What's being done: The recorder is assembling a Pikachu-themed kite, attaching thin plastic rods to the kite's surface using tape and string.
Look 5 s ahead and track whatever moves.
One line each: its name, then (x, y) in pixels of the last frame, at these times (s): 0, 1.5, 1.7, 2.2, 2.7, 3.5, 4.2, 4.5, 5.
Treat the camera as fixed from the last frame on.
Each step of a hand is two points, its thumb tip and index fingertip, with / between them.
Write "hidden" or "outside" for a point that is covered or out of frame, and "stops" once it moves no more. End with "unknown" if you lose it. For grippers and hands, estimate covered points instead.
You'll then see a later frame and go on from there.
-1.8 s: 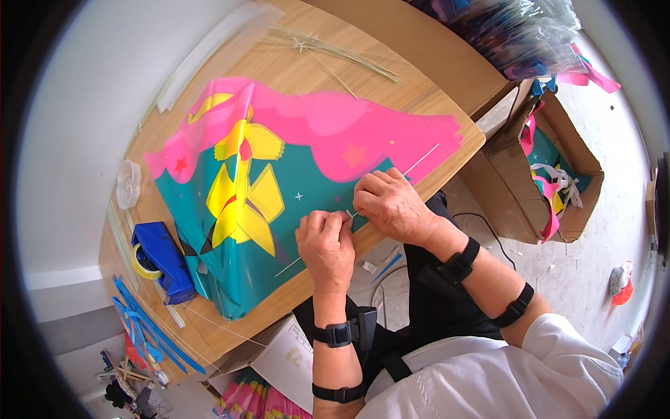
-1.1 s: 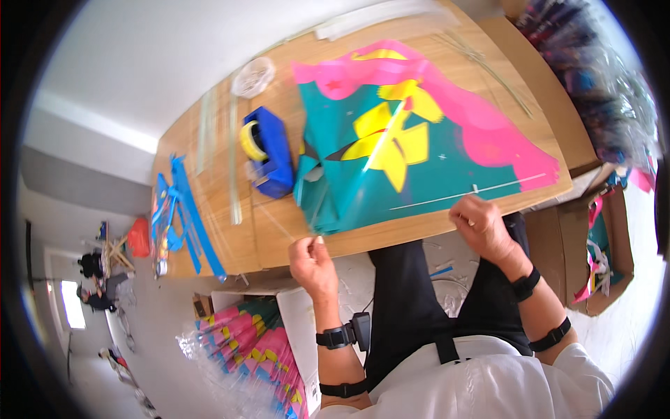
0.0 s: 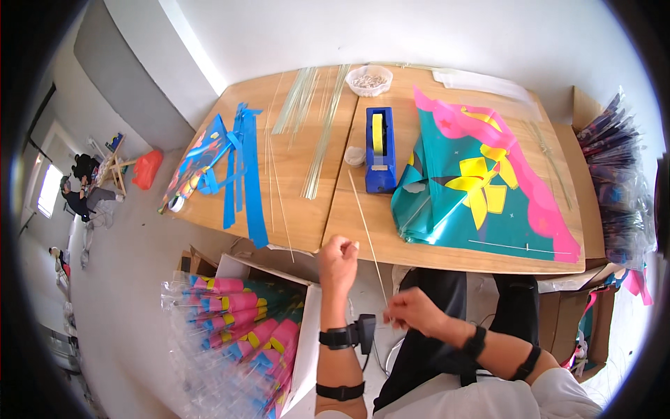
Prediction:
thin pale stick: (367, 233) (385, 252) (362, 259) (361, 208) (367, 227) stops
long strip of clear tape: (367, 204) (382, 275) (382, 274) (372, 271) (377, 260) (372, 278) (482, 292) (518, 269) (521, 254)
left hand: (355, 243)/(350, 245) (387, 356)/(385, 357) (383, 359)/(382, 361) (369, 364)/(367, 364) (374, 364)/(372, 365) (357, 367)/(357, 368) (388, 321)/(388, 321) (434, 272)/(431, 272) (446, 239)/(445, 240)
right hand: (386, 313)/(388, 320) (388, 325)/(390, 334) (386, 334)/(390, 341) (386, 241)/(389, 244) (384, 171)/(388, 178) (374, 191)/(379, 193) (550, 258)/(555, 260) (570, 265)/(569, 273) (568, 259)/(569, 263)

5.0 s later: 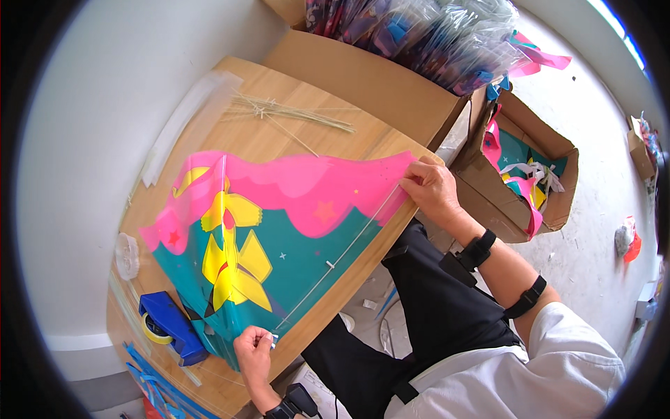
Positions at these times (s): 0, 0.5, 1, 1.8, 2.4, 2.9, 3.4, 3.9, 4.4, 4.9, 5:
left hand: (269, 335)/(270, 337) (272, 332)/(271, 336) (273, 326)/(272, 330) (278, 324)/(273, 327) (279, 324)/(271, 327) (282, 330)/(259, 322) (324, 330)/(280, 318) (188, 368)/(183, 366) (181, 346)/(181, 347) (190, 357)/(190, 358) (193, 354)/(195, 354)
right hand: (407, 181)/(413, 182) (405, 179)/(412, 179) (407, 176)/(416, 174) (407, 175)/(420, 174) (407, 175)/(422, 174) (409, 191)/(409, 170) (398, 237)/(390, 183) (381, 263)/(364, 247) (343, 262)/(351, 262) stops

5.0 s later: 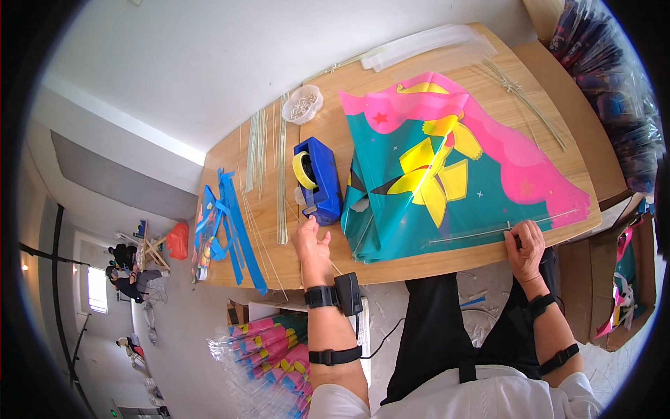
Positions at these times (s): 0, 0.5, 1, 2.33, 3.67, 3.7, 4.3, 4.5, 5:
short piece of clear tape: hidden (288, 208) (297, 202) (337, 226) (500, 210) (500, 210) (494, 226) stops
left hand: (311, 215)/(310, 217) (299, 215)/(285, 210) (303, 204)/(287, 198) (332, 231)/(323, 233) (498, 216)/(494, 217) (499, 216)/(495, 217) (475, 219)/(489, 227) (473, 220)/(489, 230) (478, 218)/(491, 231)
right hand: (510, 233)/(518, 237) (508, 233)/(516, 237) (509, 233)/(516, 237) (510, 236)/(517, 236) (519, 248)/(525, 229) (517, 249)/(523, 229) (504, 268)/(516, 225) (503, 271)/(511, 226) (502, 274)/(506, 228)

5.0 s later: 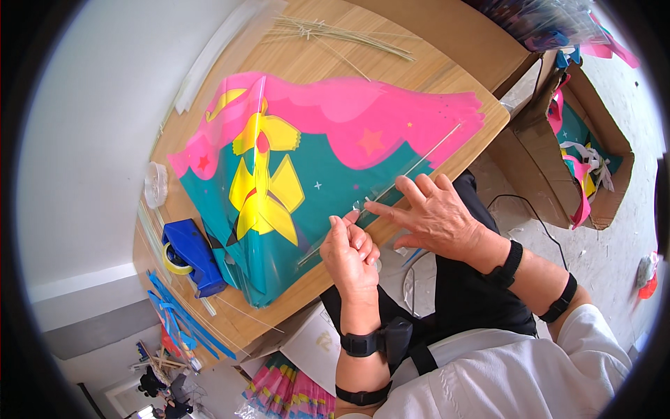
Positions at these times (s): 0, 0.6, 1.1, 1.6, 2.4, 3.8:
teal and pink Pikachu kite sheet: (318, 175) (318, 175) (318, 175) (320, 167) (218, 183) (218, 183)
short piece of clear tape: (358, 207) (358, 210) (371, 199) hidden hidden hidden
left hand: (329, 214)/(358, 213) (367, 229)/(348, 203) (393, 240)/(356, 204) (385, 238)/(346, 206) (213, 232)/(209, 236) (321, 202)/(327, 204)
right hand: (402, 248)/(369, 206) (407, 245)/(370, 206) (405, 206)/(391, 180) (462, 108)/(466, 109) (368, 73)/(381, 74) (308, 126)/(325, 126)

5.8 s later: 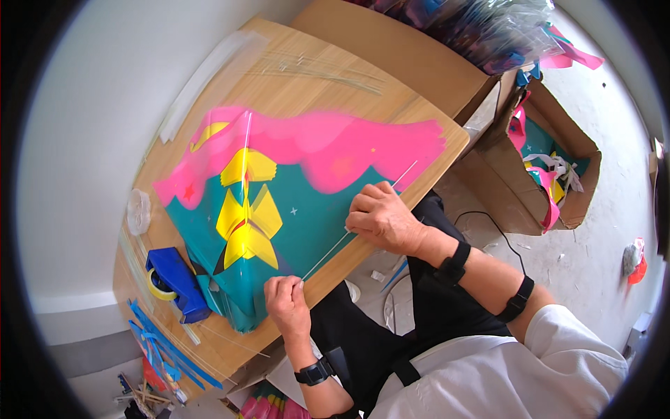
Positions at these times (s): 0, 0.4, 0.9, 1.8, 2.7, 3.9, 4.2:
white plastic rod with centre connector: (350, 230) (351, 231) (335, 226) (315, 222) (329, 227) (343, 219) (344, 218)
left hand: (300, 284)/(298, 282) (303, 278)/(302, 276) (301, 278)/(299, 277) (295, 277)/(292, 280) (286, 273)/(284, 273) (300, 264)/(298, 262) (301, 263)/(298, 262)
right hand: (361, 228)/(364, 228) (358, 230)/(361, 230) (406, 180)/(408, 169) (430, 131)/(433, 130) (441, 139)/(439, 130) (424, 152)/(425, 145) (376, 205)/(371, 199)

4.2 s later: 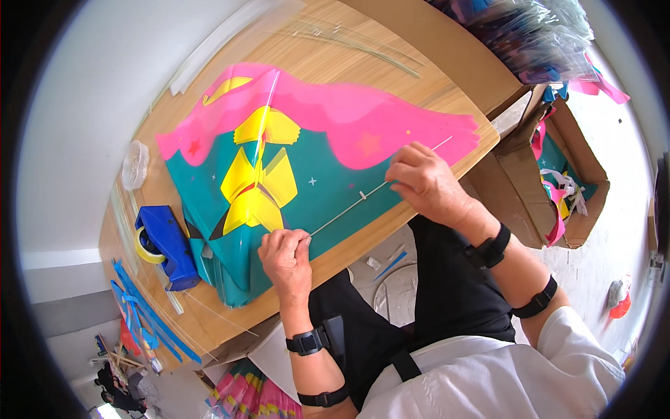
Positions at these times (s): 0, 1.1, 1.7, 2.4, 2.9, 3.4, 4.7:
left hand: (308, 239)/(305, 238) (308, 241)/(305, 241) (309, 242)/(306, 242) (308, 242)/(305, 241) (367, 254)/(336, 224) stops
right hand: (399, 187)/(396, 180) (375, 197)/(375, 195) (370, 195)/(376, 196) (372, 195)/(375, 196) (377, 193)/(377, 190) (377, 192)/(377, 189) (369, 193)/(373, 190)

